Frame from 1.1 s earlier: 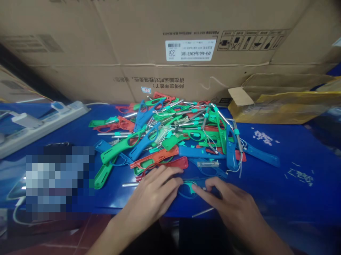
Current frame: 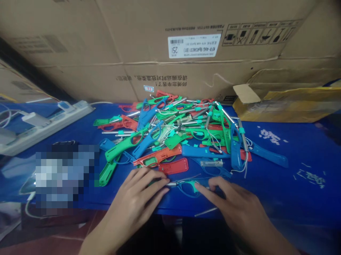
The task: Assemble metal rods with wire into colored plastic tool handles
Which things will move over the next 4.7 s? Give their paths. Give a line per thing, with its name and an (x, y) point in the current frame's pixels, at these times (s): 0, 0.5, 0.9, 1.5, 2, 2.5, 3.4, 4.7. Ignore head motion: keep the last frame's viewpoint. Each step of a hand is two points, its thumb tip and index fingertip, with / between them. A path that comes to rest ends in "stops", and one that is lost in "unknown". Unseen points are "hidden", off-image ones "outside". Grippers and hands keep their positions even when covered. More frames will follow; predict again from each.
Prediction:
blue lighter handle with green trigger and metal tube: (188, 186) (188, 187) (187, 187) (188, 188) (187, 187) (189, 185) (201, 185) (176, 185)
thin metal rod tool: (206, 212) (206, 212) (206, 212) (205, 181) (203, 189) (203, 187) (205, 185) hidden
clear plastic gas tank: (211, 163) (211, 163) (211, 163) (211, 163) (211, 163) (211, 163) (211, 163) (240, 213)
left hand: (165, 189)/(172, 183) (169, 187)/(178, 183) (170, 187)/(177, 182) (170, 187)/(178, 181) (170, 186)/(179, 180) (174, 187)/(183, 175) (198, 193)/(200, 181) (238, 219)/(251, 202)
right hand: (226, 195)/(197, 186) (228, 196)/(197, 187) (227, 195)/(197, 186) (209, 178)/(200, 170) (210, 181)/(200, 180) (210, 182)/(200, 179) (213, 179)/(204, 179) (256, 217)/(237, 220)

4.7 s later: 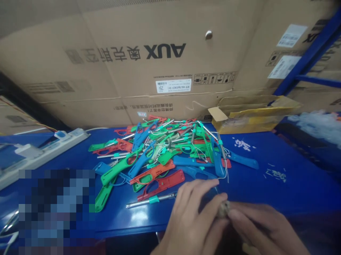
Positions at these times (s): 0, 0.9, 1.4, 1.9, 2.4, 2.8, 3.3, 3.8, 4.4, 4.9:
thin metal rod tool: hidden (251, 141) (257, 176) (244, 194) (233, 197) (241, 207) (252, 220) (252, 219) (255, 225) (248, 214)
clear plastic gas tank: (223, 210) (188, 199) (193, 200) (198, 198) (194, 198) (197, 199) (202, 202) (203, 201) (203, 203) (201, 208)
tiny white plastic piece: hidden (247, 146) (228, 179) (207, 193) (200, 194) (202, 195) (206, 199) (206, 199) (205, 199) hidden
left hand: (221, 214)/(227, 197) (214, 204)/(207, 196) (200, 195)/(202, 193) (201, 199)/(205, 197) (193, 198)/(199, 196) (195, 199)/(203, 195) (197, 201)/(207, 197) (197, 199)/(207, 198) (198, 201)/(206, 198) (202, 211)/(208, 199)
right hand: (230, 207)/(222, 216) (249, 144)/(252, 149) (226, 178)/(225, 183) (210, 190)/(208, 189) (203, 194)/(203, 201) (207, 198)/(208, 203) (213, 204)/(222, 220) (212, 203)/(226, 231) (214, 204)/(220, 228) (213, 210)/(207, 192)

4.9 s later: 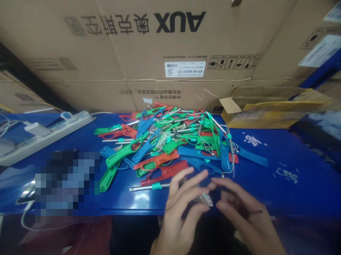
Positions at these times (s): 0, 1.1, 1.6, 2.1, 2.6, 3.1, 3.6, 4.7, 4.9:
blue lighter handle with green trigger and metal tube: (172, 185) (189, 186) (189, 185) (189, 186) (186, 185) stops
thin metal rod tool: (254, 212) (233, 193) (230, 191) (226, 193) (223, 188) (223, 187) (220, 189) (216, 190) (214, 186)
clear plastic gas tank: (204, 200) (215, 180) (215, 181) (210, 181) (208, 178) (207, 177) (206, 178) (203, 177) (203, 177)
left hand: (205, 203)/(213, 192) (194, 175)/(196, 170) (199, 178)/(198, 182) (194, 180)/(201, 179) (190, 178)/(199, 174) (191, 179)/(198, 177) (191, 180)/(197, 178) (191, 177)/(196, 173) (185, 181)/(191, 172)
right hand: (216, 203)/(210, 184) (218, 185)/(212, 176) (218, 187)/(213, 181) (216, 187)/(208, 181) (213, 182)/(207, 176) (211, 183)/(206, 177) (210, 183)/(205, 177) (208, 182)/(199, 175) (208, 182)/(200, 176)

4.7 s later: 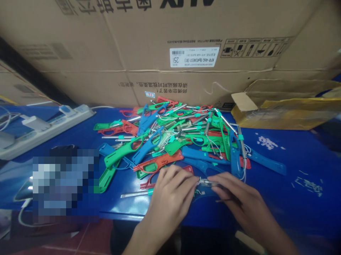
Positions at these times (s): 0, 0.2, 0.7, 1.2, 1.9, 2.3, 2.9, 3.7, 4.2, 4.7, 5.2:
thin metal rod tool: (225, 200) (223, 195) (220, 194) (217, 195) (220, 193) (220, 195) (220, 194) (219, 197) (221, 206) (220, 207) (218, 203)
left hand: (196, 183)/(202, 179) (189, 188)/(197, 178) (178, 198)/(182, 186) (178, 198)/(184, 189) (177, 198)/(183, 188) (176, 198)/(183, 188) (176, 197)/(183, 187) (177, 198)/(183, 186) (205, 198)/(201, 185) (204, 195)/(199, 188) (202, 199)/(198, 193)
right hand: (215, 189)/(205, 180) (215, 189)/(206, 181) (216, 192)/(207, 185) (216, 191)/(206, 187) (223, 189)/(207, 184) (225, 190)/(206, 184) (223, 187)/(207, 184) (227, 190)/(207, 184) (230, 194)/(209, 186) (235, 196)/(210, 187) (230, 193)/(206, 186)

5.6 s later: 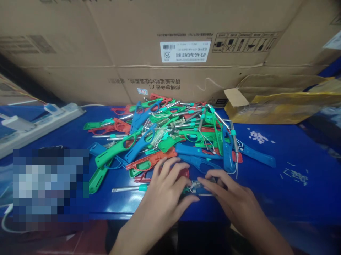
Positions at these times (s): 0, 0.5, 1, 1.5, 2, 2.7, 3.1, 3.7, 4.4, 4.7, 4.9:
thin metal rod tool: (209, 196) (208, 196) (208, 197) (209, 198) (213, 201) (214, 210) (213, 206) (208, 200) (210, 200) (213, 203) (214, 204)
left hand: (197, 196)/(191, 186) (183, 199)/(186, 182) (183, 199)/(186, 184) (186, 202)/(190, 188) (184, 193)/(189, 188) (186, 189)/(192, 187) (186, 188)/(192, 185) (186, 196)/(191, 186) (190, 199)/(190, 184) (187, 192)/(190, 185) (189, 189)/(193, 186)
right hand: (221, 185)/(199, 180) (222, 187)/(199, 181) (223, 188)/(199, 181) (225, 188)/(199, 181) (217, 187)/(201, 181) (222, 192)/(202, 185) (223, 190)/(201, 184) (221, 188)/(200, 184) (212, 190)/(200, 182) (216, 191)/(202, 184) (216, 191)/(202, 184)

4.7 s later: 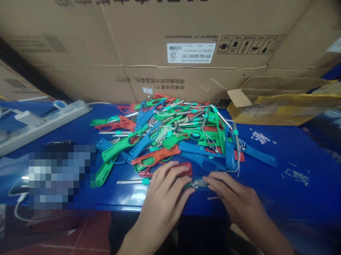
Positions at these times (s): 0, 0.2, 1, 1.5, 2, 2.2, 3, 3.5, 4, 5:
thin metal rod tool: (215, 198) (216, 198) (213, 198) (212, 196) (210, 196) (208, 198) (208, 196) (209, 196) (210, 195) (194, 201)
left hand: (189, 187)/(193, 180) (192, 184)/(196, 181) (193, 181)/(195, 183) (193, 181)/(195, 185) (192, 191)/(193, 185) (192, 191)/(193, 185) (179, 195)/(178, 175) (180, 194)/(178, 182) stops
right hand: (219, 186)/(204, 180) (218, 186)/(205, 180) (216, 186)/(205, 180) (222, 183)/(204, 181) (220, 184)/(203, 181) (215, 186)/(203, 183) (219, 184)/(203, 184) (213, 187)/(203, 181) (213, 188)/(204, 183) (194, 192)/(191, 185)

